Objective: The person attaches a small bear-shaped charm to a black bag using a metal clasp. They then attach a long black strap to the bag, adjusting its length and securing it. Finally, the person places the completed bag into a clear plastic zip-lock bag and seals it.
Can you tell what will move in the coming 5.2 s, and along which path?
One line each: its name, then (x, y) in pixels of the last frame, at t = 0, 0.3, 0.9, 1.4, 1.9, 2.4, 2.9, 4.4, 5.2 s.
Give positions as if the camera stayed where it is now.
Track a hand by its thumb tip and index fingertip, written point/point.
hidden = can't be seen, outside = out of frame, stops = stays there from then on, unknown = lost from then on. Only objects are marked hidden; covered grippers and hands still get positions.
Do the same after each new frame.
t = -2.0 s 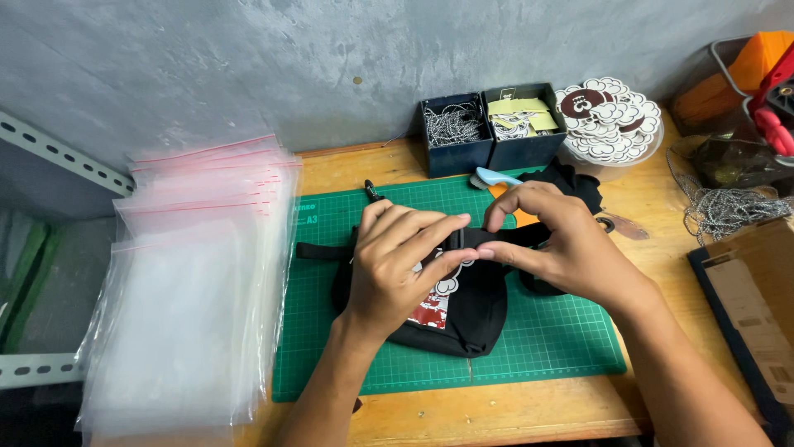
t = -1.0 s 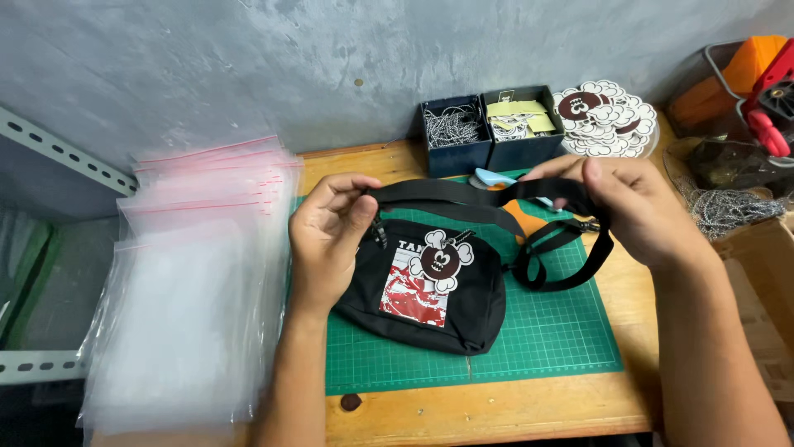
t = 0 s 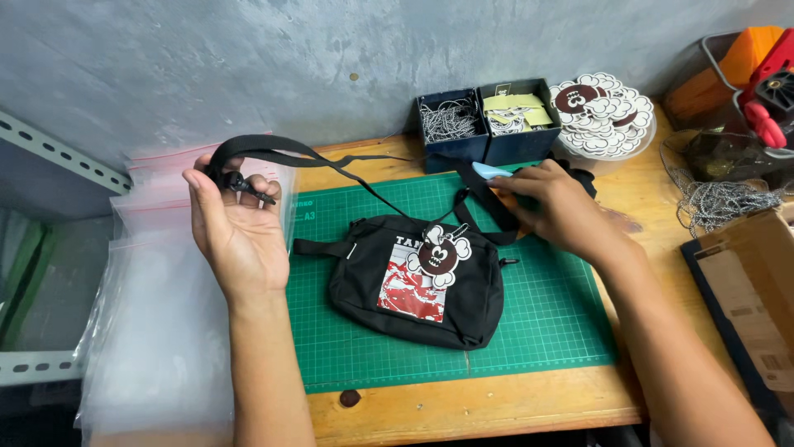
black shoulder strap with clasps: (366, 186) (369, 185) (393, 144) (374, 160) (353, 195) (400, 167) (416, 144) (430, 180) (443, 158)
left hand: (189, 176)/(210, 157) (201, 172)/(225, 153) (171, 184)/(193, 185) (93, 212)/(117, 197) (86, 223)/(107, 205) (106, 211)/(132, 189) (141, 194)/(166, 181) (433, 213)/(424, 192) (450, 253)/(441, 211)
right hand: (510, 209)/(491, 184) (489, 206)/(475, 176) (592, 131)/(605, 128) (641, 119)/(637, 116) (570, 197)/(561, 174) (668, 92)/(672, 168) (678, 100)/(682, 134) (534, 219)/(543, 198) (450, 237)/(439, 213)

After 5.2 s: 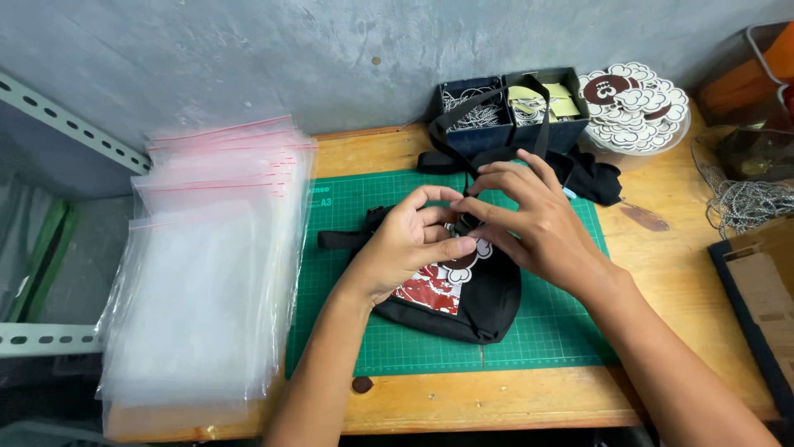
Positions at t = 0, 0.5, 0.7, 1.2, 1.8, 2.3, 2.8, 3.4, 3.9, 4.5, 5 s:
black shoulder strap with clasps: (465, 147) (470, 154) (477, 159) (471, 154) (457, 137) (442, 138) (443, 139) (441, 141) (452, 138) (445, 179) (464, 145)
black printed pouch bag with cartoon tag: (437, 281) (437, 281) (437, 281) (437, 281) (429, 273) (441, 291) (447, 282) (445, 283) (440, 287) (420, 298) (420, 298)
left hand: (470, 244)/(461, 202) (452, 213)/(460, 214) (456, 211)/(463, 207) (422, 192)/(444, 205) (388, 219)/(380, 203) (397, 233)/(397, 214) (409, 205)/(404, 190) (412, 191)/(408, 178) (391, 209)/(394, 198) (396, 202)/(391, 187) (361, 210)/(351, 207)
right hand: (470, 228)/(459, 204) (482, 224)/(470, 203) (469, 235)/(459, 214) (471, 220)/(456, 205) (459, 194)/(454, 184) (419, 188)/(409, 184) (414, 182)/(406, 177) (415, 185)/(403, 175) (428, 212)/(418, 175) (451, 195)/(424, 149) (506, 150)/(493, 116)

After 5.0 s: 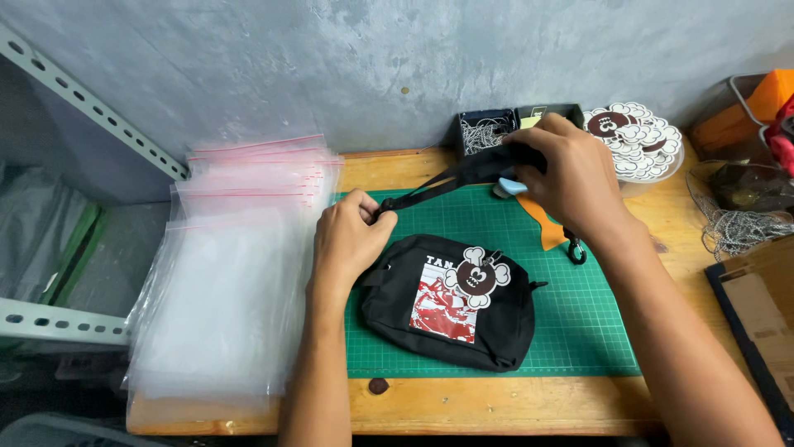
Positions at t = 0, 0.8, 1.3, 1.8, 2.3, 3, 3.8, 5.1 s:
black shoulder strap with clasps: (484, 165) (484, 177) (487, 176) (494, 181) (500, 175) (486, 168) (525, 167) (454, 168)
left hand: (388, 219)/(377, 217) (379, 196)/(387, 189) (350, 202)/(351, 227) (338, 210)/(341, 233) (370, 222)/(369, 169) (465, 204)/(460, 172) (422, 190)/(423, 185) (316, 185)/(322, 169)
right hand: (521, 171)/(510, 141) (512, 175)/(504, 171) (568, 174)/(560, 162) (620, 175)/(604, 136) (576, 173)/(566, 158) (545, 195)/(524, 187) (673, 152)/(651, 119) (612, 189)/(576, 164)

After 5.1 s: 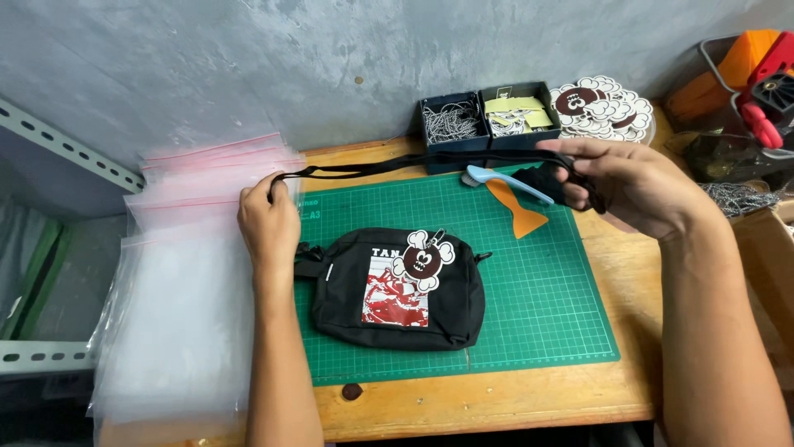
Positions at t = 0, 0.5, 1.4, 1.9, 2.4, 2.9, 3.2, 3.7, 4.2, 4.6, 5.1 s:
black shoulder strap with clasps: (416, 160) (389, 165) (397, 161) (397, 158) (395, 151) (395, 146) (397, 146) (398, 144) (403, 163) (407, 172) (398, 168)
black printed pouch bag with cartoon tag: (398, 288) (398, 288) (398, 288) (398, 290) (395, 288) (394, 283) (393, 282) (400, 283) (426, 290) (468, 309) (466, 313)
left hand: (275, 188)/(281, 170) (454, 220)/(459, 213) (487, 233)/(483, 232) (478, 260)/(478, 253) (475, 251)/(478, 244) (475, 248)/(481, 234) (472, 242)/(475, 227) (480, 246)/(485, 228) (366, 228)/(356, 257) (353, 224)/(312, 177) (304, 190)/(297, 191)
right hand: (577, 173)/(540, 148) (503, 189)/(485, 154) (483, 222)/(475, 178) (503, 243)/(482, 207) (485, 244)/(469, 170) (478, 233)/(469, 166) (475, 222)/(474, 158) (470, 213)/(476, 158) (502, 218)/(489, 215) (496, 223)/(500, 228) (496, 223)/(498, 229)

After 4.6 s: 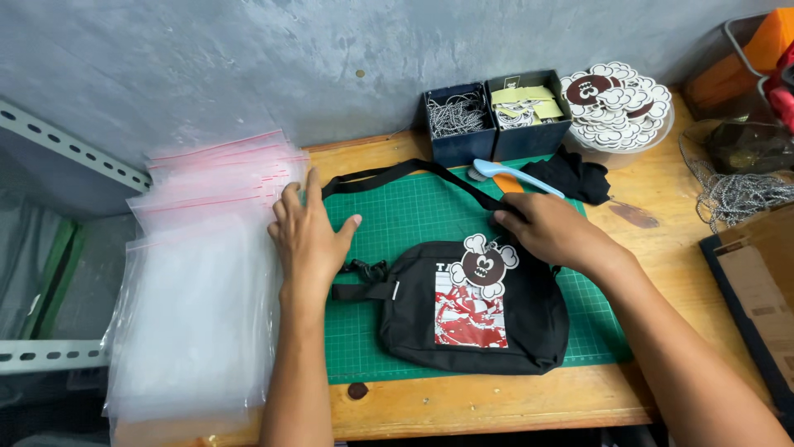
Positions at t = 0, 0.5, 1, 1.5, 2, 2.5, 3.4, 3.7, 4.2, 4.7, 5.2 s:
black shoulder strap with clasps: (409, 166) (400, 163) (379, 178) (362, 201) (368, 221) (372, 209) (385, 186) (391, 187) (397, 189) (382, 191) (380, 214)
black printed pouch bag with cartoon tag: (471, 307) (470, 311) (462, 301) (443, 279) (442, 325) (435, 322) stops
left hand: (355, 221)/(312, 173) (305, 187)/(298, 188) (263, 171)/(275, 188) (239, 178)/(276, 172) (283, 189)/(287, 173) (270, 177)/(294, 178) (303, 178)/(295, 167) (323, 176)/(310, 170) (313, 179)/(310, 184) (276, 175)/(281, 167) (267, 168)/(275, 165)
right hand: (501, 218)/(506, 223) (501, 218)/(503, 224) (517, 218)/(515, 210) (513, 230)/(491, 225) (513, 251)/(461, 267) (475, 243)/(466, 244) (514, 217)/(499, 210) (515, 218)/(496, 204) (515, 217)/(497, 203) (522, 215)/(515, 204) (512, 234)/(490, 215)

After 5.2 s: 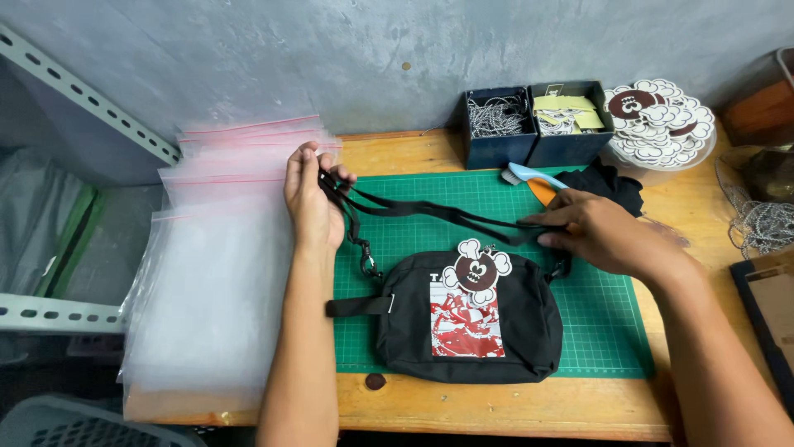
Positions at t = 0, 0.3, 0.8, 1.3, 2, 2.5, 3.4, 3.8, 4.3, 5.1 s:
black shoulder strap with clasps: (416, 207) (409, 214) (399, 189) (427, 175) (408, 136) (417, 150) (394, 146) (407, 174) (403, 174) (380, 145)
left hand: (309, 151)/(316, 148) (320, 144)/(329, 139) (373, 149)/(349, 131) (440, 213)/(421, 171) (366, 145)/(372, 149) (356, 141)/(377, 151) (364, 155)/(364, 155) (421, 178)/(403, 148) (430, 176)/(399, 151) (389, 155)/(381, 148)
right hand: (545, 241)/(523, 219) (470, 208)/(467, 191) (391, 183)/(399, 183) (424, 150)/(421, 155) (406, 160)/(390, 129) (407, 126)/(395, 132) (387, 171)/(390, 167) (369, 145)/(356, 133) (362, 152)/(350, 154) (384, 148)/(380, 156)

